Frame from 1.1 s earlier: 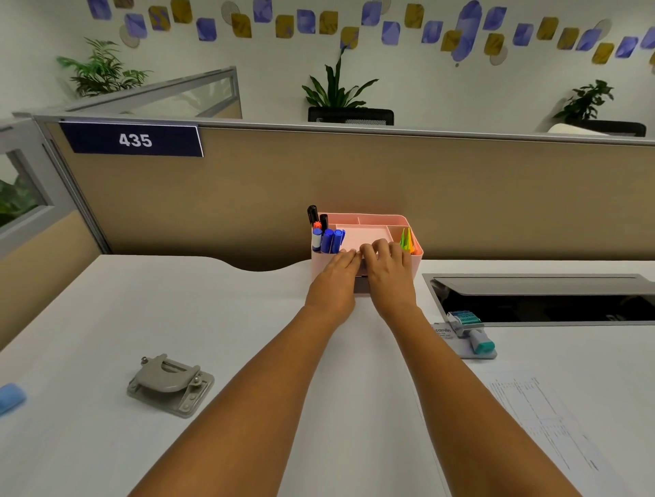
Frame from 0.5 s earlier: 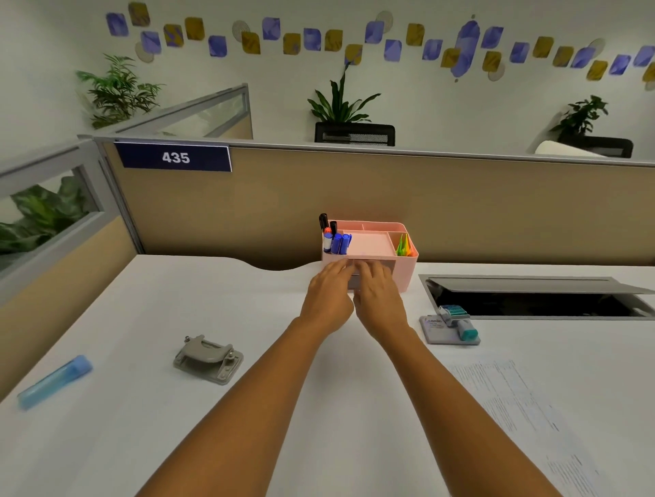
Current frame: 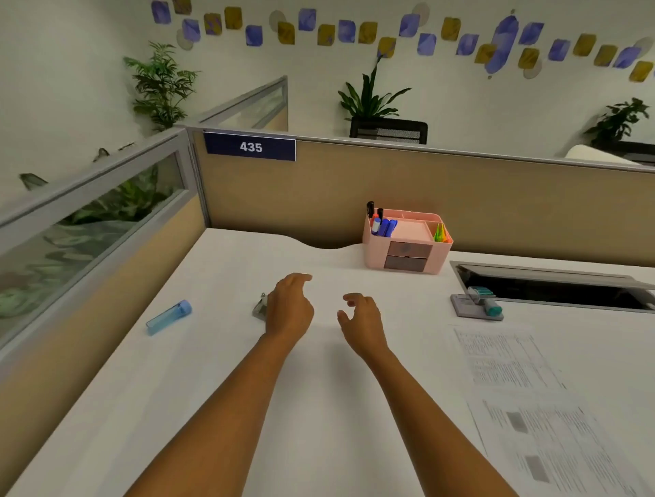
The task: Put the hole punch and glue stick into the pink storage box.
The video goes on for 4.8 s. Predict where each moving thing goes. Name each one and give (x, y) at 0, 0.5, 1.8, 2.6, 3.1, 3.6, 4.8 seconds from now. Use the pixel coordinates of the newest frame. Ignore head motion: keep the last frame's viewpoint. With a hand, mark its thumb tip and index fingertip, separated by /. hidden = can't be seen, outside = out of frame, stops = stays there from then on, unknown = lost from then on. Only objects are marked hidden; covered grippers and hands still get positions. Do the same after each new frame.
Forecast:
grey metal hole punch: (261, 307) (284, 311) (338, 306) (426, 226) (412, 227) stops
left hand: (303, 297)/(304, 272) (243, 309)/(244, 297) (300, 302)/(306, 298) (345, 304)/(339, 282) stops
right hand: (339, 309)/(345, 293) (292, 314)/(306, 312) (354, 299)/(357, 295) (442, 228)/(447, 222) (430, 229)/(427, 221) (430, 227)/(422, 222) (434, 232)/(432, 229)

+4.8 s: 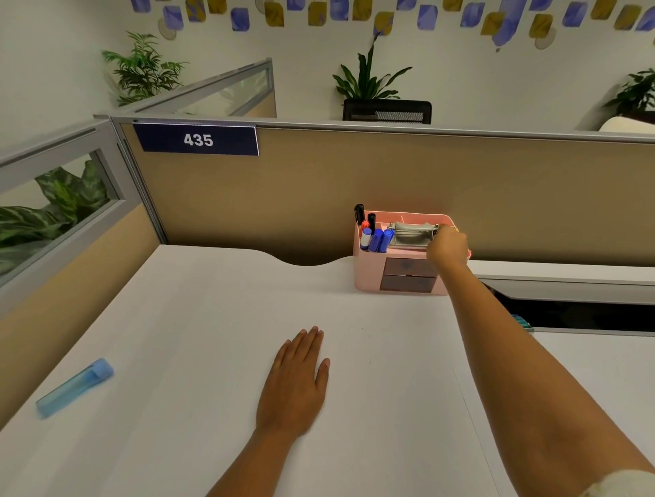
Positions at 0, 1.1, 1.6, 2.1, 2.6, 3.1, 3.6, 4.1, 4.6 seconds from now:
grey metal hole punch: (412, 237) (399, 239) stops
translucent blue glue stick: (75, 387) (75, 387) (74, 389) (191, 277) (392, 198) (399, 209) (392, 210) (390, 215) hidden
left hand: (326, 358)/(319, 318) (227, 437)/(217, 386) unknown
right hand: (445, 243)/(441, 238) (157, 366)/(156, 342) (101, 378)/(94, 356) (204, 291)/(217, 272) (402, 194)/(405, 179) (405, 202)/(404, 190) (393, 208)/(391, 201) (391, 216)/(388, 212) (401, 209)/(398, 210)

